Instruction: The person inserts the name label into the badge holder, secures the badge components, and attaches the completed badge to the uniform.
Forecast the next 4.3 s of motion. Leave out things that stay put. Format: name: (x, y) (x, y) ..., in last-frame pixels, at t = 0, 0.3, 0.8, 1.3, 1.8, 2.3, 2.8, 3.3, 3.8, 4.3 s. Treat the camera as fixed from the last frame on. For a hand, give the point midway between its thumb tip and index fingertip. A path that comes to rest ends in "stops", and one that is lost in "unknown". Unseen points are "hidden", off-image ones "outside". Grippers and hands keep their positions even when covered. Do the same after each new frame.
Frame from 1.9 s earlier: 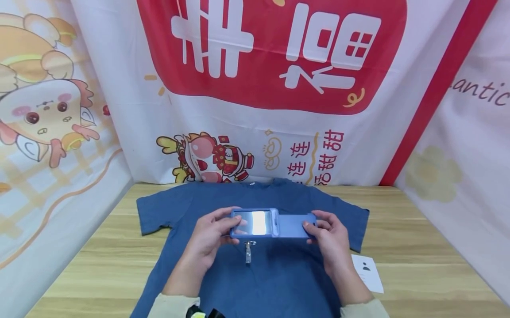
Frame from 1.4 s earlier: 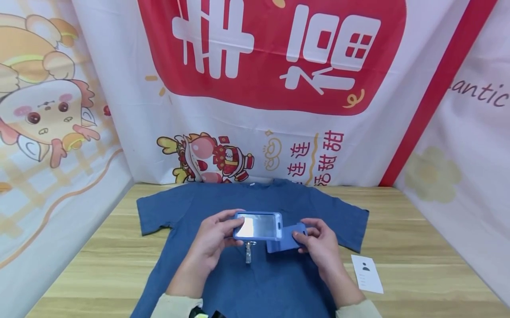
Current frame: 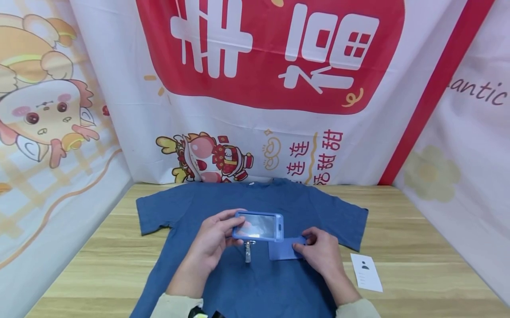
blue badge holder frame with clear window: (258, 226) (259, 226) (260, 227) (260, 225) (259, 225) (260, 227) (259, 226) (256, 223) (249, 221) (251, 223)
white name card: (366, 272) (366, 272) (366, 272) (366, 272) (366, 272) (366, 272) (366, 272) (364, 265) (362, 261) (365, 257)
left hand: (241, 212) (241, 212) (243, 214) (239, 210) (238, 212) (239, 214) (238, 213) (233, 212) (227, 211) (229, 211)
right hand: (294, 240) (294, 242) (295, 243) (295, 243) (305, 236) (363, 241) (358, 252) (355, 252) (356, 249) (359, 247)

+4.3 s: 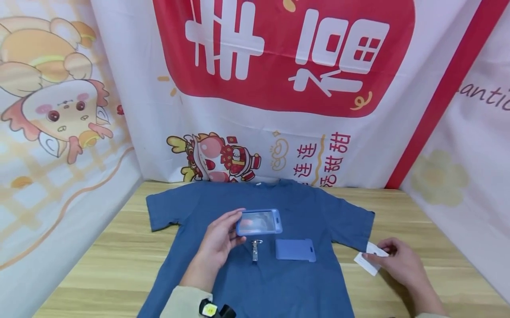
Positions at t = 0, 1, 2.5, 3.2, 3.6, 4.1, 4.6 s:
blue badge holder frame with clear window: (259, 222) (263, 227) (264, 229) (272, 234) (272, 235) (270, 233) (266, 234)
white name card: (371, 259) (371, 257) (387, 239) (365, 242) (350, 244) (322, 239) (303, 220)
left hand: (238, 210) (241, 214) (244, 215) (253, 220) (253, 221) (251, 220) (247, 219)
right hand: (366, 249) (368, 246) (395, 234) (367, 239) (352, 241) (325, 233) (306, 211)

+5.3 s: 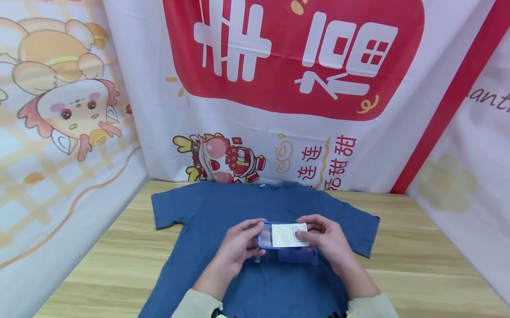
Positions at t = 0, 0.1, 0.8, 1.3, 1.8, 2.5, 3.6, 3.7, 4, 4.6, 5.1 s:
blue badge back cover: (298, 255) (298, 255) (298, 255) (298, 255) (298, 255) (298, 255) (298, 255) (298, 255) (302, 251) (313, 240) (318, 227)
white name card: (289, 235) (288, 236) (282, 239) (280, 237) (280, 237) (280, 237) (276, 236) stops
right hand: (293, 225) (292, 226) (285, 230) (286, 227) (287, 225) (290, 224) (295, 225) (299, 231) (305, 251) (312, 238) (322, 210)

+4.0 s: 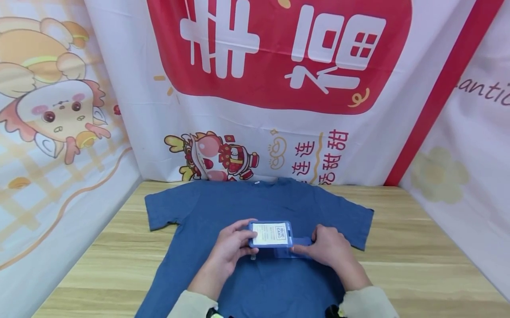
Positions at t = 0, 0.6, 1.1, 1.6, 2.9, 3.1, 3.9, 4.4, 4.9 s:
blue badge back cover: (295, 247) (305, 235) (309, 222) (301, 222) (302, 230) (302, 229) (301, 229) (289, 231) (285, 232)
white name card: (269, 233) (267, 231) (267, 232) (268, 232) (268, 232) (268, 232) (265, 230) (262, 232) (258, 232)
right hand: (299, 247) (306, 233) (315, 206) (306, 207) (306, 214) (306, 214) (305, 215) (295, 217) (289, 218)

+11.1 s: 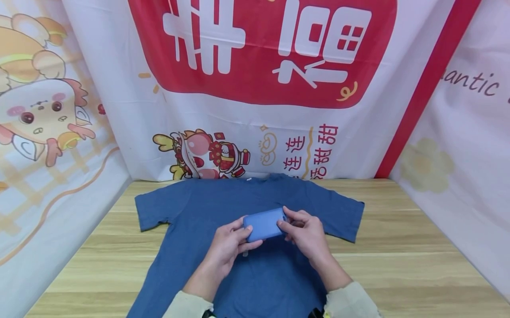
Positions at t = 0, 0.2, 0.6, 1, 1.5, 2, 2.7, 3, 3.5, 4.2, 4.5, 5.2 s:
blue badge holder frame with clear window: (265, 224) (265, 224) (266, 222) (266, 225) (247, 214) (246, 216) (247, 219) (243, 219) (243, 219) (253, 225) (256, 228) (258, 229)
blue badge back cover: (266, 224) (266, 224) (266, 222) (266, 225) (247, 214) (246, 216) (247, 219) (243, 219) (243, 219) (253, 225) (256, 228) (258, 229)
metal badge clip: (245, 254) (245, 254) (245, 254) (245, 254) (245, 254) (245, 254) (251, 245) (260, 241) (270, 228) (282, 217) (283, 214) (285, 213)
left hand: (246, 220) (245, 220) (246, 218) (246, 218) (227, 209) (225, 211) (225, 214) (221, 215) (220, 213) (232, 219) (235, 219) (237, 221)
right hand: (277, 213) (277, 213) (276, 215) (274, 217) (262, 230) (241, 247) (248, 247) (256, 244) (265, 230) (275, 220) stops

